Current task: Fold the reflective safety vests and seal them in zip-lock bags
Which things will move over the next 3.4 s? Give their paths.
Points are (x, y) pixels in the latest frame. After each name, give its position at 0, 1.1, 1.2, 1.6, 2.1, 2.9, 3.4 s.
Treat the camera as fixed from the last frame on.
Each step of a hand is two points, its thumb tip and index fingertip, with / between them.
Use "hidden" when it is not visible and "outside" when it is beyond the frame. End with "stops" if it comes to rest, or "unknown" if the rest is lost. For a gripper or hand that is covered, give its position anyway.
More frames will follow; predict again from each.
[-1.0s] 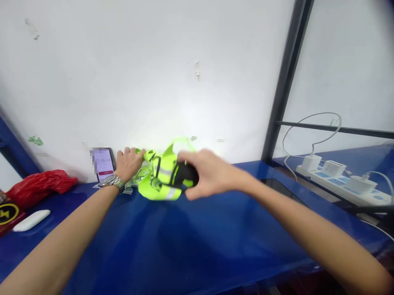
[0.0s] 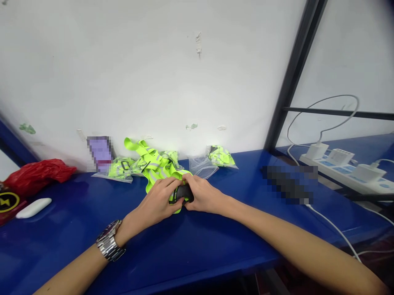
left hand: (180, 198)/(185, 187) (178, 196)/(178, 176) (177, 195)/(177, 176) (174, 190)/(172, 172) (172, 188)/(166, 168) (178, 196)/(172, 171) (184, 203)/(189, 190)
right hand: (189, 202)/(183, 186) (193, 194)/(187, 177) (193, 193)/(186, 176) (194, 189)/(186, 169) (196, 184)/(194, 164) (192, 192)/(188, 177) (188, 186)/(189, 170)

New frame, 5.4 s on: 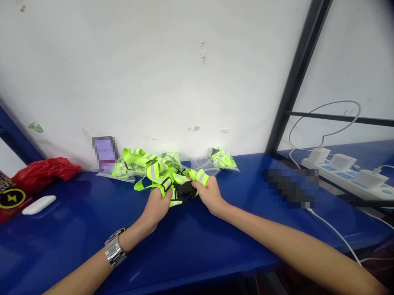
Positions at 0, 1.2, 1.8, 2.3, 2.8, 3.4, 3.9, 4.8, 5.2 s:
neon yellow reflective strap vest: (172, 180) (170, 185) (169, 186) (169, 186) (167, 185) (173, 186) (172, 184) (180, 188) (184, 183)
right hand: (193, 183)/(189, 183) (176, 235)/(183, 201) (177, 227)/(186, 203) (182, 223)/(184, 205) (177, 220)/(170, 196) (188, 214)/(180, 188) (188, 209)/(178, 182) (185, 216)/(180, 204) (186, 216)/(183, 206)

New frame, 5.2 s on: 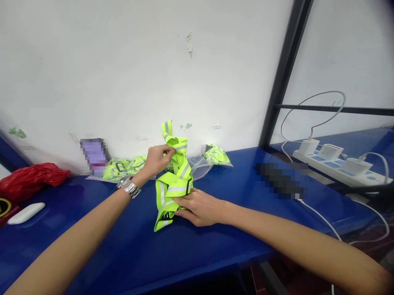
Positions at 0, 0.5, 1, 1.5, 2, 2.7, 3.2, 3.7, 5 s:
neon yellow reflective strap vest: (175, 182) (174, 180) (176, 183) (173, 189) (169, 192) (176, 193) (173, 201) (168, 201) (164, 203)
left hand: (173, 151)/(174, 154) (183, 201)/(183, 191) (173, 201)/(175, 197) (174, 194)/(173, 195) (174, 190)/(169, 198) (170, 208)/(174, 193) (174, 206)/(167, 214) (169, 194)/(169, 192) (159, 216)/(164, 205)
right hand: (177, 214)/(174, 204) (176, 221)/(173, 204) (174, 198)/(176, 199) (174, 191)/(176, 181) (174, 212)/(173, 193) (177, 211)/(172, 190) (178, 204)/(185, 204) (178, 191)/(184, 194) (176, 211)/(171, 201)

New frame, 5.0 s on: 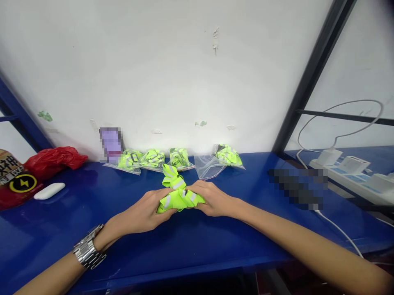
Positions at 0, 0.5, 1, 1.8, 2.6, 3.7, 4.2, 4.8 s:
neon yellow reflective strap vest: (180, 197) (180, 192) (177, 189) (179, 187) (174, 190) (185, 195) (189, 174) (195, 182)
left hand: (176, 208)/(180, 198) (175, 187)/(172, 182) (173, 182)/(170, 169) (180, 201)/(181, 180) (178, 181)/(170, 181) (175, 206)/(179, 194) (179, 184)/(183, 167) (193, 189)/(195, 173)
right hand: (191, 205)/(186, 196) (183, 189)/(193, 187) (186, 185)/(183, 179) (180, 200)/(182, 179) (181, 173)/(183, 172) (175, 201)/(187, 193) (185, 182)/(198, 155) (193, 188)/(191, 175)

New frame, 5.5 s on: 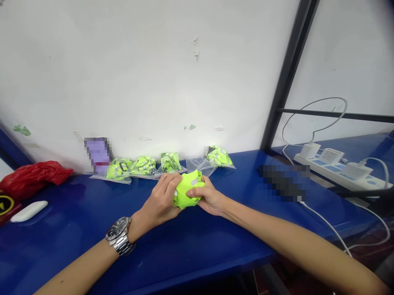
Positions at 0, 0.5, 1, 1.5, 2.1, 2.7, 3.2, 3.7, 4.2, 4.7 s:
neon yellow reflective strap vest: (187, 189) (187, 189) (190, 190) (210, 160) (211, 162) (209, 162) (197, 179) (192, 185) (188, 188) (189, 193)
clear zip-lock bag: (200, 165) (200, 165) (200, 165) (200, 165) (202, 183) (142, 213) (161, 217) (171, 196) (147, 189) (152, 184)
left hand: (186, 198)/(186, 179) (188, 201)/(189, 175) (187, 206)/(189, 175) (182, 175)/(185, 164) (190, 186)/(192, 181) (182, 204)/(180, 213) (179, 224)/(173, 177) (178, 207)/(171, 168) (174, 204)/(179, 169) (177, 203)/(172, 166)
right hand: (187, 196)/(187, 180) (194, 190)/(189, 180) (196, 191)/(192, 178) (214, 159)/(216, 149) (216, 159)/(216, 152) (215, 159)/(216, 151) (200, 176)/(201, 168) (199, 181)/(197, 173) (194, 184)/(193, 174) (192, 185)/(192, 176)

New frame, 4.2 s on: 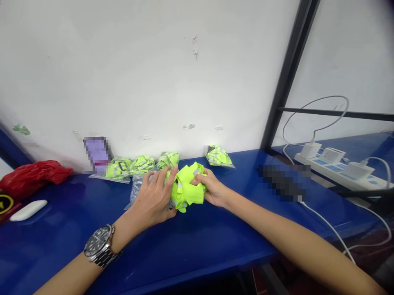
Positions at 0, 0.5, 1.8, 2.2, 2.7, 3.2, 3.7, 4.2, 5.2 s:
neon yellow reflective strap vest: (187, 187) (187, 192) (186, 192) (184, 193) (185, 192) (186, 195) (186, 194) (185, 199) (173, 205)
clear zip-lock bag: (142, 188) (145, 184) (159, 175) (154, 183) (156, 182) (166, 183) (165, 182) (157, 185) (161, 186)
left hand: (173, 203)/(177, 168) (175, 202)/(170, 165) (175, 191)/(171, 201) (182, 196)/(181, 206) (178, 194)/(177, 202) (186, 205)/(187, 214) (183, 199)/(184, 209) (174, 201)/(176, 173) (171, 191)/(168, 173)
right hand: (192, 183)/(191, 173) (190, 184)/(190, 175) (190, 177)/(194, 171) (184, 185)/(190, 181) (183, 183)/(196, 181) (183, 191)/(182, 184) (182, 187)/(180, 185) (183, 183)/(178, 187) (184, 187)/(174, 173)

